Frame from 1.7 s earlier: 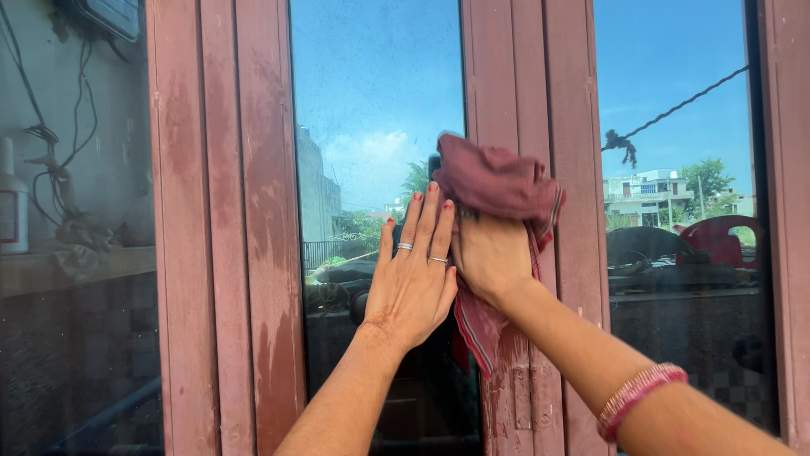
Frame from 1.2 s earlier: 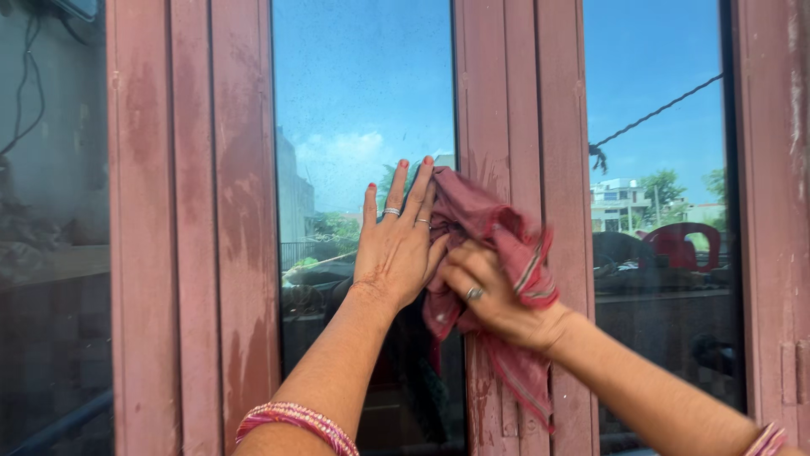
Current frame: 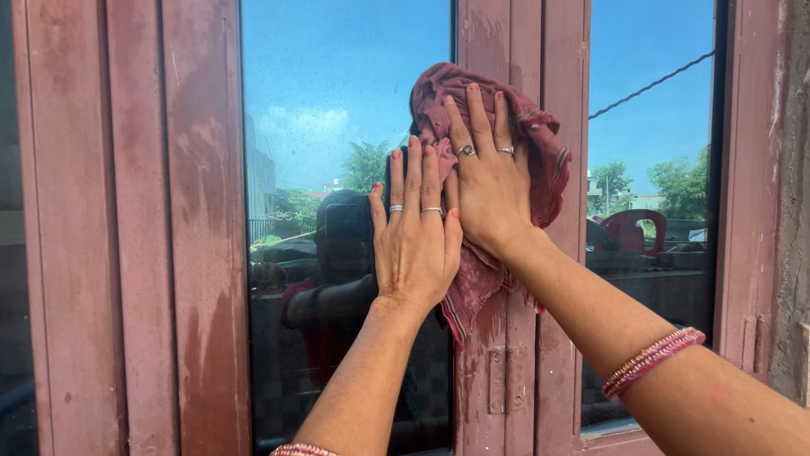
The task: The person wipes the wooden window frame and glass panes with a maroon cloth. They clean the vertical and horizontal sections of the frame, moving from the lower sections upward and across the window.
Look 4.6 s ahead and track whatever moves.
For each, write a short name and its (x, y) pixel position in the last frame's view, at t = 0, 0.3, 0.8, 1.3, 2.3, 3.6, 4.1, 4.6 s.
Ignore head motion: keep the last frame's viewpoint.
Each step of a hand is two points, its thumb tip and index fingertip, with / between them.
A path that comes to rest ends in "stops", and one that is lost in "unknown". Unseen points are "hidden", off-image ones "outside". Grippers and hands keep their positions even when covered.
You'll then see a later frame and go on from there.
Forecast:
maroon cleaning cloth: (487, 177) (490, 211) (507, 184) (531, 117) (549, 92) outside outside outside
left hand: (454, 213)/(426, 146) (473, 250)/(437, 173) (472, 183)/(453, 115) (503, 104)/(474, 45) (520, 83)/(520, 19) outside outside outside
right hand: (452, 172)/(453, 104) (464, 205)/(484, 137) (476, 167)/(507, 110) (487, 97)/(517, 34) (527, 66)/outside outside outside outside

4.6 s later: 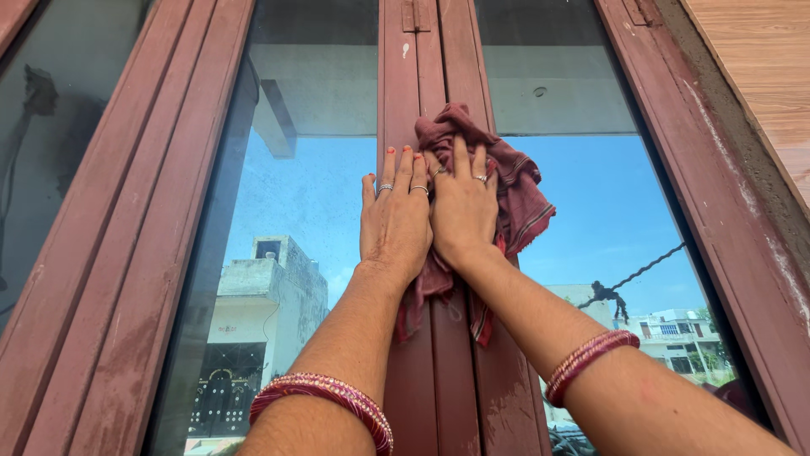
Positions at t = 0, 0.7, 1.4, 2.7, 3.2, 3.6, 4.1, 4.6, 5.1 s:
maroon cleaning cloth: (478, 203) (477, 170) (471, 111) (446, 87) (463, 71) (488, 62) (509, 78) (571, 73) (540, 87)
left hand: (414, 212)/(416, 157) (425, 146)/(420, 103) (431, 107)/(420, 69) (401, 104)/(392, 44) (412, 93)/(405, 38) (441, 97)/(432, 44) (463, 94)/(458, 38) (496, 96)/(500, 43) (488, 102)/(486, 58)
right hand: (440, 195)/(427, 160) (432, 150)/(429, 123) (426, 97)/(423, 75) (420, 69)/(404, 43) (445, 61)/(424, 30) (475, 46)/(477, 22) (493, 62)/(487, 38) (535, 63)/(551, 42) (512, 69)/(508, 47)

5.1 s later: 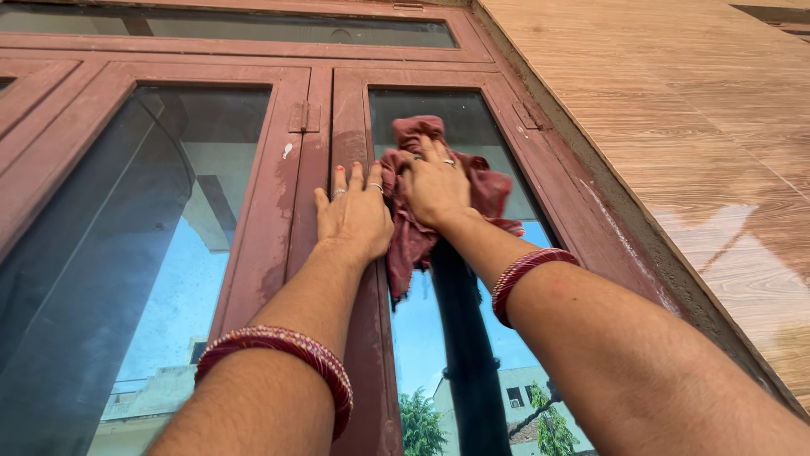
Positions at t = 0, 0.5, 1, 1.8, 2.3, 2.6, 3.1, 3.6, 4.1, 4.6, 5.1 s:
maroon cleaning cloth: (440, 190) (445, 229) (472, 263) (466, 348) (473, 364) (480, 341) (489, 412) outside outside outside outside
left hand: (378, 207)/(373, 162) (389, 214)/(390, 155) (417, 214)/(419, 155) (398, 296)/(428, 240) (411, 335)/(432, 270) (407, 330)/(418, 259) (382, 389)/(402, 324) outside/(424, 383) outside/(450, 430) (435, 428)/(446, 359) (446, 419)/(455, 350)
right hand: (407, 172)/(403, 151) (404, 220)/(408, 190) (389, 256)/(427, 208) (390, 326)/(406, 265) (406, 341)/(419, 275) (415, 328)/(423, 263) (426, 404)/(419, 335) (473, 429)/(514, 354) outside/(482, 394) (459, 449)/(467, 378) (462, 437)/(487, 376)

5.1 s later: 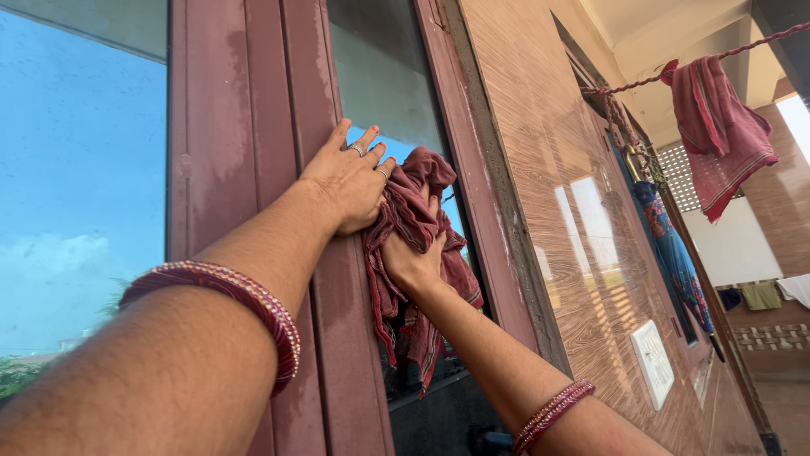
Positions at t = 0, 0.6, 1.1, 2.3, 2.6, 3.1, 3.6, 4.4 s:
maroon cleaning cloth: (418, 251) (419, 156) (387, 95) (436, 160) (440, 202) (443, 278) (455, 328) (415, 302)
left hand: (382, 195)/(391, 155) (367, 118)/(367, 71) (364, 66)/(355, 18) (393, 138)/(397, 96) (413, 176)/(420, 137) (416, 242)/(429, 196) (431, 298)/(425, 252) (405, 255)/(383, 213)
right hand: (383, 211)/(401, 181) (386, 134)/(396, 107) (348, 83)/(353, 42) (402, 140)/(409, 104) (416, 183)/(426, 146) (419, 243)/(441, 209) (408, 303)/(436, 259) (356, 264)/(402, 228)

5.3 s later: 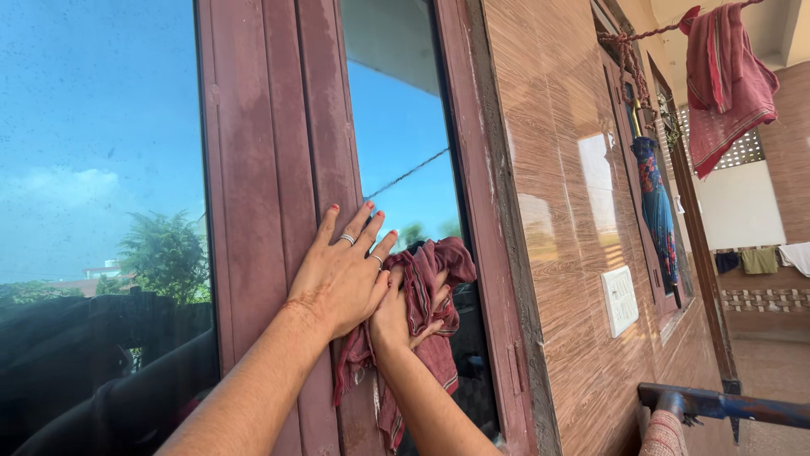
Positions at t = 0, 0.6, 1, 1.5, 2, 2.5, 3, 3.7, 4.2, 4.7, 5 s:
maroon cleaning cloth: (411, 323) (418, 291) (418, 270) (417, 308) (425, 323) (422, 318) (426, 280) (451, 280) (451, 249) (464, 273) (482, 332)
left hand: (387, 270)/(389, 227) (381, 275)/(388, 231) (381, 270)/(383, 221) (393, 279)/(393, 234) (405, 320)/(400, 272) (405, 290)/(382, 266) (405, 271)/(403, 231) (428, 268)/(416, 230) (442, 246)/(426, 202) (461, 268)/(435, 230) (478, 331)/(449, 295)
right hand: (370, 268)/(400, 256) (368, 265)/(403, 229) (371, 263)/(390, 219) (361, 293)/(392, 246) (361, 317)/(391, 260) (368, 321)/(385, 261) (390, 289)/(403, 226) (404, 277)/(412, 222) (420, 261)/(418, 199) (429, 286)/(428, 225) (437, 350)/(444, 284)

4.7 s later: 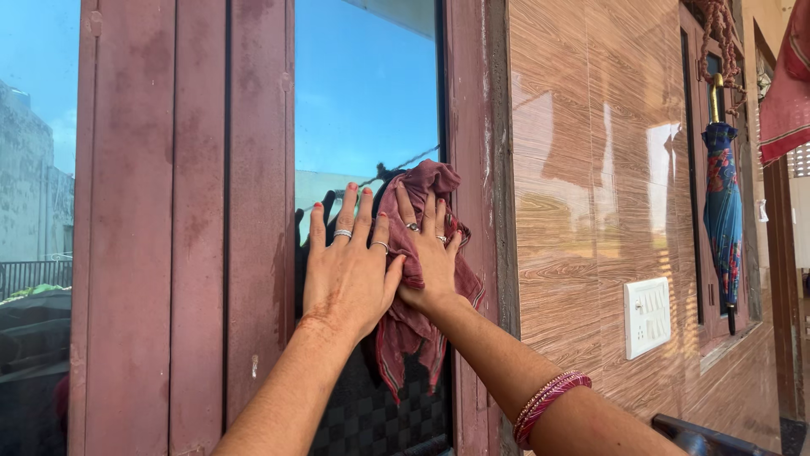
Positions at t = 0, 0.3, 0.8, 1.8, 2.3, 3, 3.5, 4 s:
maroon cleaning cloth: (424, 266) (434, 337) (417, 334) (431, 425) (435, 455) outside outside outside
left hand: (402, 261)/(380, 213) (413, 338)/(390, 290) (382, 336)/(370, 278) (386, 412)/(378, 376) (389, 448)/(400, 389) (390, 434)/(389, 402) (334, 447)/(337, 412) outside/(314, 426)
right hand: (382, 276)/(387, 206) (381, 349)/(397, 276) (386, 332)/(391, 271) (390, 395)/(413, 348) (389, 419)/(411, 381) (378, 418)/(444, 390) (336, 418)/(395, 394) (333, 424)/(405, 427)

